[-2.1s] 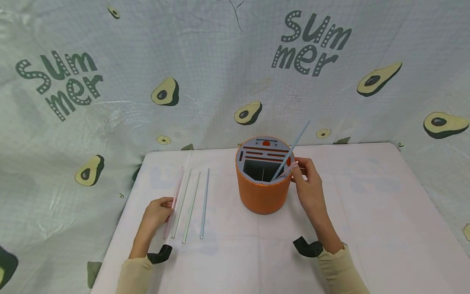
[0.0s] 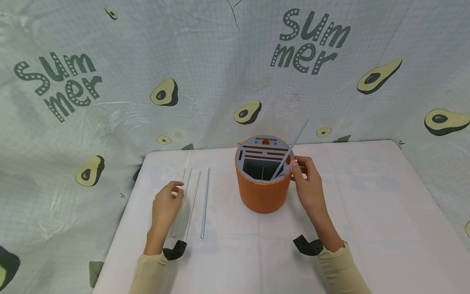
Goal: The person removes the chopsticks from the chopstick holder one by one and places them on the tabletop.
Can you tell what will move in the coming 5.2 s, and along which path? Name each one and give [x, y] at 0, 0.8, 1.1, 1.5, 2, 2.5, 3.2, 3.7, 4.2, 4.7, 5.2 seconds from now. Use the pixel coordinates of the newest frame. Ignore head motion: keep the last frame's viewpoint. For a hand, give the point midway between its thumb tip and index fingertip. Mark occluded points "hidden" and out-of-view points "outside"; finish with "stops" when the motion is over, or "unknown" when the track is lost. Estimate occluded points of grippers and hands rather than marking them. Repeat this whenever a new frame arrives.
pink chopstick: [284, 172] [284, 172] [284, 172] [284, 172] [284, 172] [285, 171] [280, 165] [275, 165] [249, 160] [234, 165] [220, 179]
left hand: [179, 186] [212, 172] [233, 169] [259, 166] [279, 173] [281, 175] [278, 170] [274, 164] [248, 156] [233, 160] [219, 165]

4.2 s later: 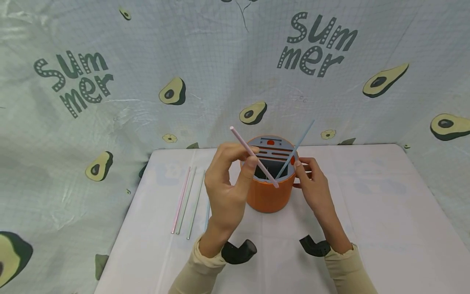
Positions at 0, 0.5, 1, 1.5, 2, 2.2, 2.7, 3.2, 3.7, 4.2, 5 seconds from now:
pink chopstick: [256, 158] [239, 162] [225, 176] [222, 186] [222, 196] stops
left hand: [255, 154] [240, 158] [225, 163] [221, 169] [220, 179] [219, 181] [215, 184] [216, 187] [219, 189] [218, 182] [227, 164]

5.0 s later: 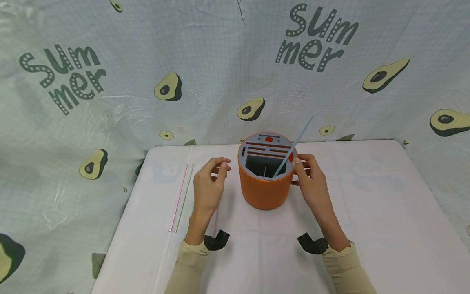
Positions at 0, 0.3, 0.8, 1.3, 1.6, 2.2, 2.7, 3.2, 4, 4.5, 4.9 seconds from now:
blue chopstick: [293, 146] [293, 146] [293, 146] [293, 146] [294, 146] [289, 146] [279, 131] [255, 129] [230, 162] [223, 175] [226, 189]
left hand: [225, 162] [237, 157] [263, 152] [282, 158] [285, 160] [282, 156] [275, 142] [257, 141] [226, 154] [221, 171] [225, 183]

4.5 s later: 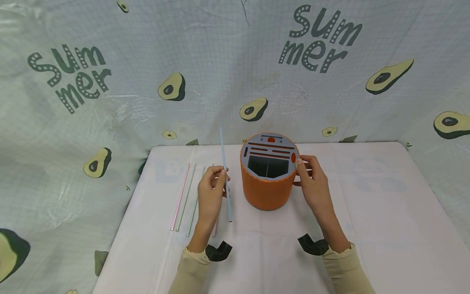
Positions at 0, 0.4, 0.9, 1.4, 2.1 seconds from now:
blue chopstick: [225, 175] [228, 189] [231, 200] stops
left hand: [224, 170] [227, 183] [229, 196] [229, 200] [227, 199]

